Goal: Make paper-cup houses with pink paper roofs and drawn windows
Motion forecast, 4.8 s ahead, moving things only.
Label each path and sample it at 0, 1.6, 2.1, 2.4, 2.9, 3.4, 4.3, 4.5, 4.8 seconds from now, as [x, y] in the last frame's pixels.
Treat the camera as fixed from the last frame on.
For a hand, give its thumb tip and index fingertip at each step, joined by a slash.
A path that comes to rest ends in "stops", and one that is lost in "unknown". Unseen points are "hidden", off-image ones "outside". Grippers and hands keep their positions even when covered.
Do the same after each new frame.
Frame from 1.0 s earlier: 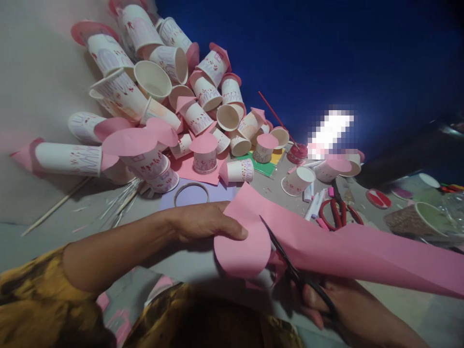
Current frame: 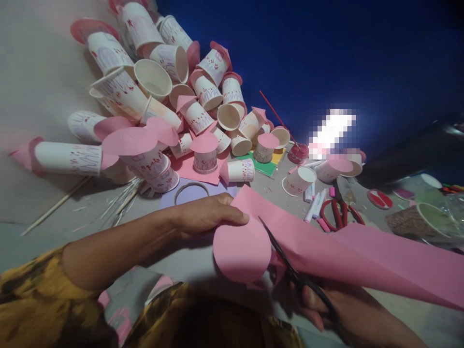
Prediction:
black-handled scissors: [293, 273] [293, 268] [295, 268] [301, 270] [324, 286] [313, 252] [321, 246] [319, 248] [316, 250]
large pink paper sheet: [341, 253] [339, 241] [349, 243] [356, 244] [407, 271] [377, 237] [383, 234] [384, 232] [385, 229]
pink paper circle: [242, 249] [242, 247] [240, 247] [239, 247] [251, 238] [278, 205] [279, 213] stops
left hand: [251, 224]/[249, 233] [253, 219]/[231, 222] unknown
right hand: [295, 283]/[322, 327] [292, 284]/[323, 318] [292, 288]/[314, 311] [302, 295]/[315, 311] [352, 314]/[336, 343] [337, 270]/[309, 293] [347, 258]/[326, 289] [338, 259]/[327, 289] [327, 264]/[326, 289]

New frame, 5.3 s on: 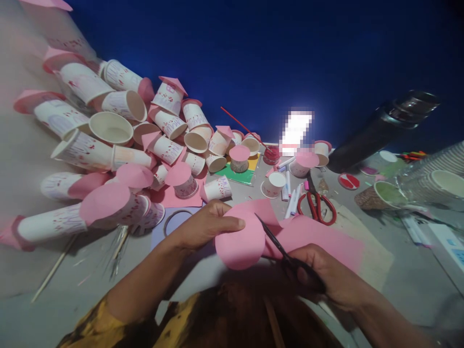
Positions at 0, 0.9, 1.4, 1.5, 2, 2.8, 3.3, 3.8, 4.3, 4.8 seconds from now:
black-handled scissors: [286, 257] [287, 259] [288, 260] [288, 260] [288, 261] [288, 265] [285, 255] [276, 250] stops
large pink paper sheet: [312, 235] [306, 237] [303, 236] [303, 236] [299, 239] [292, 242] [287, 240] [282, 237] [281, 235] [279, 234]
pink paper circle: [240, 241] [238, 248] [236, 251] [235, 252] [236, 255] [233, 262] [235, 239] [234, 230] stops
left hand: [251, 226]/[235, 239] [250, 234]/[228, 243] [250, 239]/[226, 245] [250, 240]/[225, 244] [248, 243]/[226, 247] [247, 252]/[220, 243] [239, 234]/[230, 240] [237, 224]/[239, 248] [237, 227]/[234, 248] [235, 231]/[229, 249]
right hand: [298, 275]/[303, 287] [289, 279]/[304, 291] [289, 282]/[309, 292] [290, 285]/[310, 294] [296, 289]/[310, 292] [303, 294]/[313, 295] [282, 276]/[300, 285] [270, 265]/[288, 280] [273, 266]/[293, 279] [274, 271]/[293, 281]

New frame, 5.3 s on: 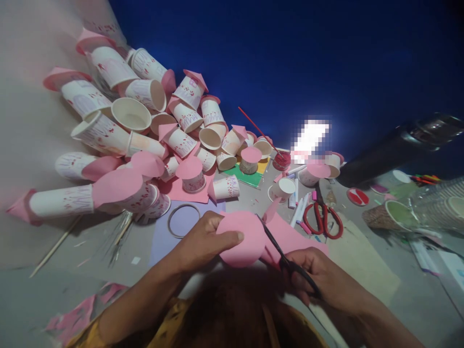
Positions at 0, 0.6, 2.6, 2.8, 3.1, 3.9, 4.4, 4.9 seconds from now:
black-handled scissors: [284, 258] [285, 262] [292, 217] [296, 218] [335, 205] [334, 210] [276, 239] [288, 218]
large pink paper sheet: [288, 240] [287, 240] [295, 266] [304, 271] [303, 259] [279, 238] [273, 253] [273, 253]
pink paper circle: [241, 239] [238, 244] [259, 258] [271, 264] [262, 249] [218, 231] [218, 242] [253, 217]
left hand: [244, 237]/[229, 252] [239, 242]/[218, 252] [258, 249]/[247, 266] [277, 260]/[257, 277] [262, 253]/[253, 268] [218, 232]/[229, 230] [221, 241]/[224, 253] [260, 220]/[259, 219]
right hand: [283, 284]/[298, 291] [288, 289]/[302, 295] [284, 217]/[291, 227] [284, 217]/[291, 225] [322, 206]/[316, 211] [319, 208]/[312, 213] [266, 267]/[265, 253] [278, 227]/[277, 229]

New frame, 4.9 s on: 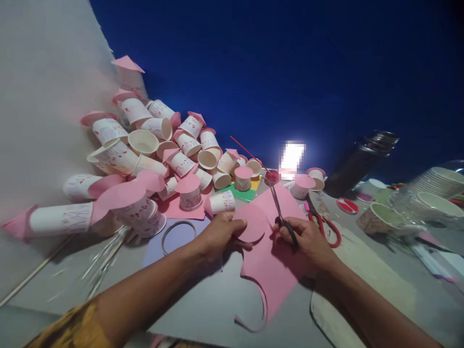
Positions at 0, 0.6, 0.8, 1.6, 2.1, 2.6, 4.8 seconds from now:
black-handled scissors: [282, 220] [305, 203] [304, 203] [356, 194] [290, 290] [269, 259] outside
large pink paper sheet: [274, 246] [278, 231] [279, 235] [289, 240] [290, 237] [291, 229] [290, 234]
pink paper circle: [249, 223] [262, 244] [264, 250] [246, 228] [237, 242] [239, 243] [257, 305]
left hand: [255, 224]/[255, 226] [265, 241]/[273, 246] [269, 247]/[275, 261] [253, 227]/[253, 233] [242, 238]/[233, 244] [242, 242]/[234, 251] outside
right hand: [273, 229]/[274, 235] [300, 207]/[307, 199] [297, 211]/[304, 203] [337, 206]/[332, 204] [293, 285]/[290, 329] [263, 264]/[273, 288] outside

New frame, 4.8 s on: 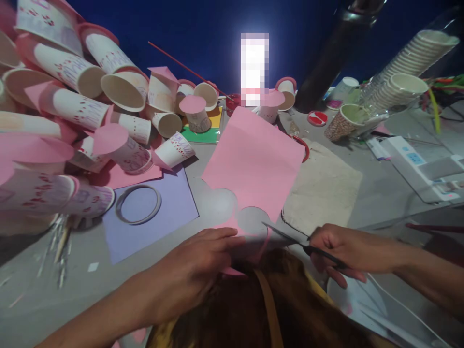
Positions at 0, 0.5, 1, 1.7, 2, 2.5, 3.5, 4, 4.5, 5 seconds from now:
black-handled scissors: [304, 246] [304, 164] [313, 149] [248, 175] [247, 165] [238, 176] [228, 174] stops
large pink paper sheet: [254, 164] [241, 187] [228, 213] stops
pink paper circle: [229, 235] [205, 222] [182, 210] [229, 173] [231, 174] [202, 149] [215, 152] [221, 161] [222, 161] [224, 166]
pink paper offcut: [233, 268] [205, 242] hidden hidden hidden hidden hidden hidden hidden hidden
right hand: [311, 266]/[332, 277] [296, 178]/[302, 185] [300, 165]/[305, 173] [245, 182]/[245, 177] [244, 183]/[242, 178] [249, 184]/[249, 185] [226, 150]/[234, 157] [222, 158]/[229, 164] [219, 157]/[232, 167] [223, 161]/[236, 167]

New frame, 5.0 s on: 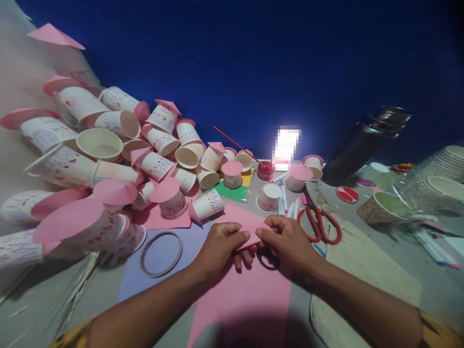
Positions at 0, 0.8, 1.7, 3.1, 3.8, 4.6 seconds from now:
pink paper circle: [253, 234] [255, 235] [254, 238] [250, 237] [255, 239] [250, 263]
left hand: [254, 233]/[254, 244] [257, 240]/[252, 248] [256, 251]/[255, 254] [253, 250]/[251, 252] [248, 234]/[254, 244] [246, 255]/[247, 259]
right hand: [254, 230]/[264, 237] [251, 238]/[258, 250] [250, 243]/[257, 247] [256, 240]/[259, 228] [266, 233]/[265, 238] [253, 248]/[257, 255]

